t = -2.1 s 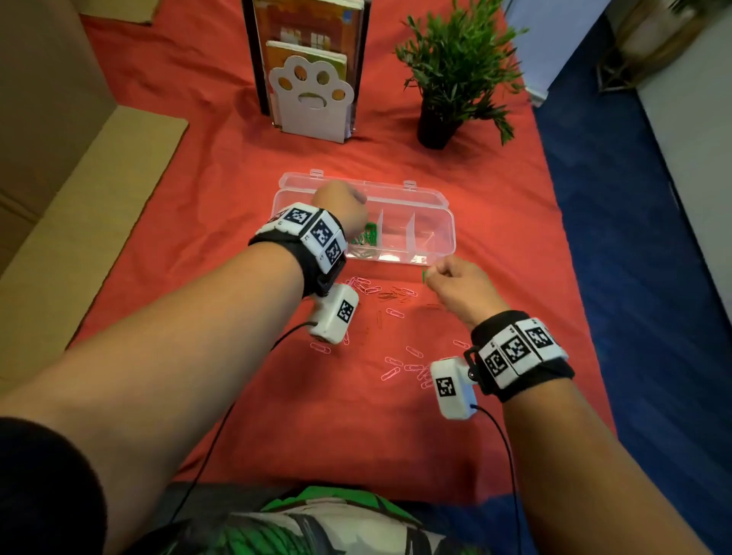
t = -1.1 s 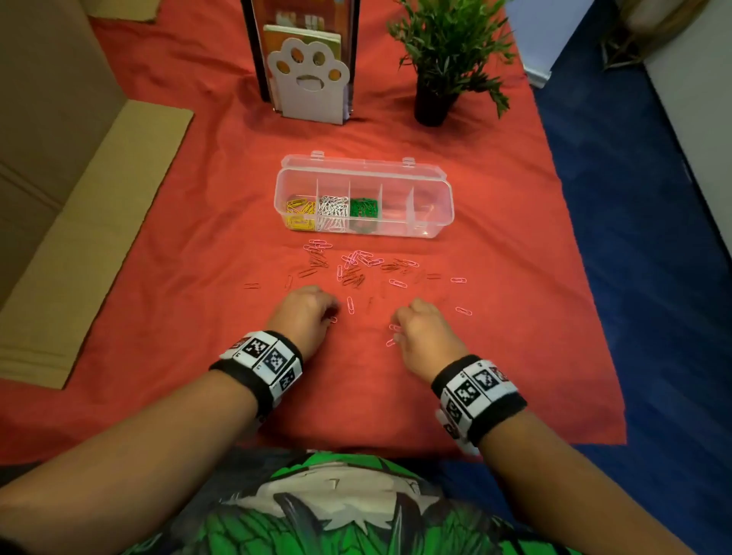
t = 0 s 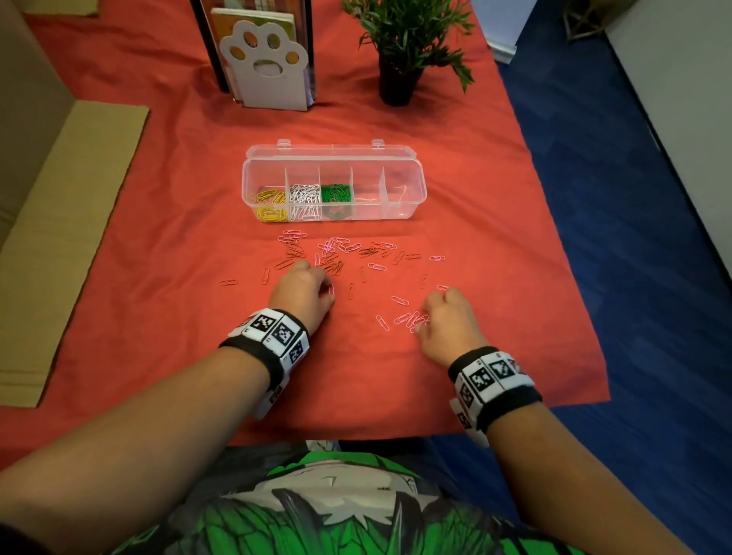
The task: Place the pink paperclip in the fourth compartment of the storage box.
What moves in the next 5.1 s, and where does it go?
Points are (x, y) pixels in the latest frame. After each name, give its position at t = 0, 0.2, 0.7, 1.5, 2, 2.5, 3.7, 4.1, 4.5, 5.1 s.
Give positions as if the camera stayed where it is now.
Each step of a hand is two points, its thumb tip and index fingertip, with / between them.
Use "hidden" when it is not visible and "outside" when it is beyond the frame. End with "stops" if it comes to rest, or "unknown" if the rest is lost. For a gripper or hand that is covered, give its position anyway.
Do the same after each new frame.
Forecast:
bunch of pink paperclips: hidden hidden hidden hidden hidden hidden hidden (355, 273) (363, 282) (376, 296)
bunch of pink paperclips: hidden hidden (441, 303) (427, 302) hidden hidden hidden hidden (458, 269) hidden
left hand: (333, 291)/(328, 281) (330, 293)/(333, 289) (355, 289)/(360, 290) (378, 311)/(370, 305) (374, 317)/(370, 312) (356, 286)/(367, 284) (370, 307)/(363, 304) (360, 253)/(368, 255) (377, 266)/(378, 256) (381, 277)/(391, 282)
right hand: (420, 325)/(427, 311) (416, 324)/(413, 317) (431, 280)/(426, 277) (425, 304)/(425, 309) (409, 297)/(402, 303) (410, 286)/(402, 277) (449, 256)/(449, 254) (443, 259)/(438, 250) (459, 259)/(449, 254) (449, 285)/(447, 279)

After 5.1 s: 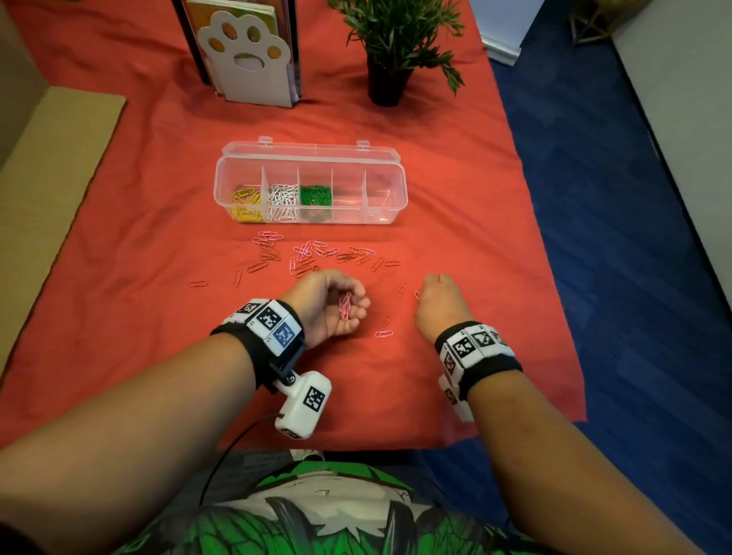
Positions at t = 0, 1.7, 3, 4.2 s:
bunch of pink paperclips: hidden hidden (260, 261) (279, 252)
left hand: (353, 286)/(361, 291) (296, 169)/(310, 158) (262, 266)/(267, 263) (253, 245)/(269, 231)
right hand: (426, 295)/(426, 289) (368, 161)/(345, 158) (324, 272)/(325, 269) (339, 266)/(335, 273)

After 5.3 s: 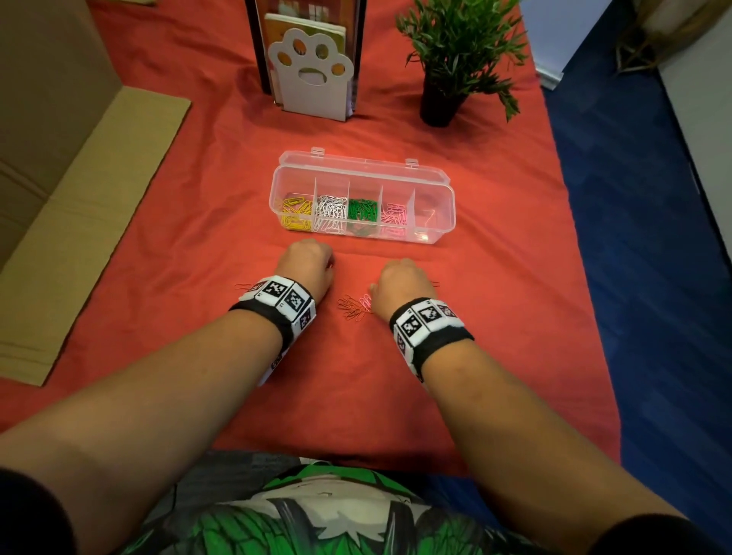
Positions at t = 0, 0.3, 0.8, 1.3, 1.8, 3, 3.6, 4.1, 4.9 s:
left hand: (329, 264)/(329, 257) (316, 260)/(324, 258) (343, 259)/(343, 265) (338, 310)/(349, 292) (352, 307)/(371, 297) (331, 274)/(331, 280) (317, 271)/(307, 271) (326, 265)/(326, 266) (353, 282)/(343, 279)
right hand: (375, 283)/(391, 271) (381, 277)/(379, 280) (413, 261)/(406, 253) (416, 269)/(417, 258) (420, 278)/(423, 271) (411, 282)/(410, 283) (369, 300)/(367, 305) (380, 299)/(378, 293) (381, 301)/(388, 300)

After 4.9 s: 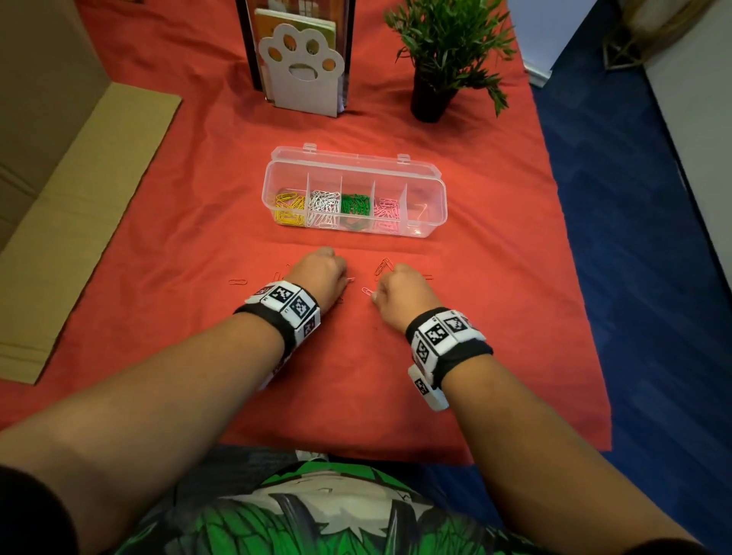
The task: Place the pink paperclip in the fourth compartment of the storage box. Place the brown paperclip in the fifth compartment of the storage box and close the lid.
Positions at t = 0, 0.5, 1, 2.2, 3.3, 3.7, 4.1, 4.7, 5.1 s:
left hand: (347, 275)/(337, 273) (324, 253)/(338, 247) (398, 173)/(398, 173) (307, 317)/(311, 294) (313, 326)/(316, 310) (303, 309)/(304, 306) (267, 293)/(282, 288) (286, 320)/(283, 316) (279, 314)/(281, 316)
right hand: (375, 294)/(382, 293) (375, 279)/(375, 282) (450, 255)/(439, 246) (370, 310)/(367, 308) (335, 320)/(336, 307) (344, 315)/(336, 308) (346, 299)/(343, 298) (338, 306)/(337, 309) (393, 270)/(385, 255)

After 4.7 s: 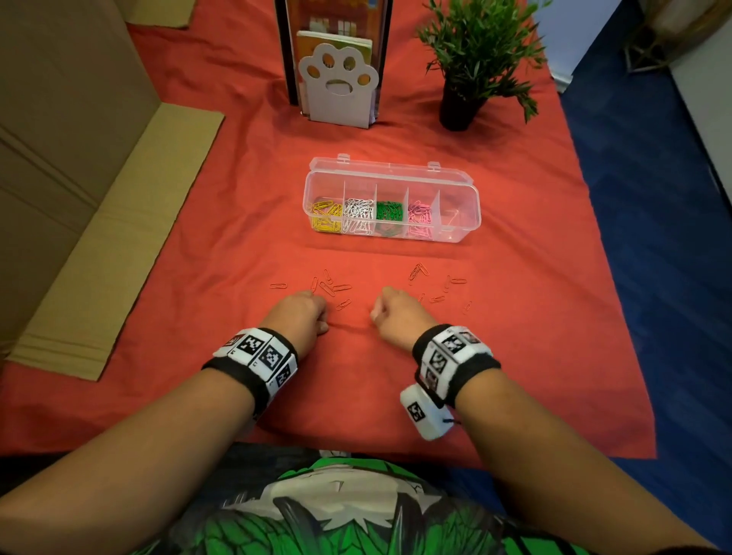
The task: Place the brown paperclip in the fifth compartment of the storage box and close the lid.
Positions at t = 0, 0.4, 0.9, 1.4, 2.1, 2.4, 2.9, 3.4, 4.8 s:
left hand: (325, 323)/(322, 319) (319, 316)/(321, 318) (298, 273)/(294, 283) (282, 282)/(282, 280) (319, 280)/(309, 273) (315, 285)/(310, 282) (312, 271)/(320, 273) (333, 291)/(330, 296) (334, 275)/(320, 271)
right hand: (376, 309)/(374, 312) (428, 274)/(422, 259) (414, 266)/(431, 257) (415, 274)/(408, 265) (353, 288)/(347, 285) (345, 297)/(338, 284) (382, 288)/(376, 276) (375, 309)/(376, 307) (461, 296)/(452, 282)

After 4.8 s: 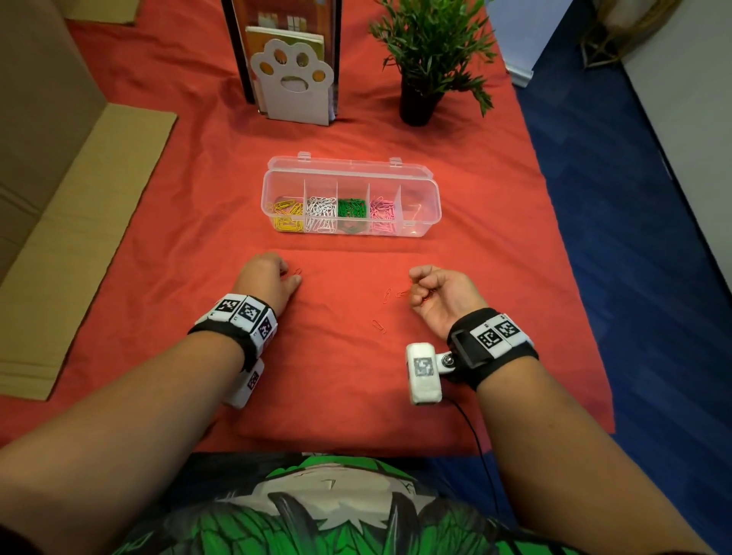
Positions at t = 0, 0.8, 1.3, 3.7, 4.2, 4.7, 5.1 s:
left hand: (298, 274)/(284, 271) (373, 267)/(368, 280) (389, 291)/(384, 292) (389, 190)/(405, 183) (391, 286)/(400, 277) (402, 300)/(399, 298) (387, 307)/(392, 298)
right hand: (422, 289)/(414, 276) (410, 276)/(426, 265) (434, 268)/(435, 265) (449, 205)/(452, 207) (450, 250)/(446, 257) (439, 300)/(443, 292) (457, 298)/(461, 296)

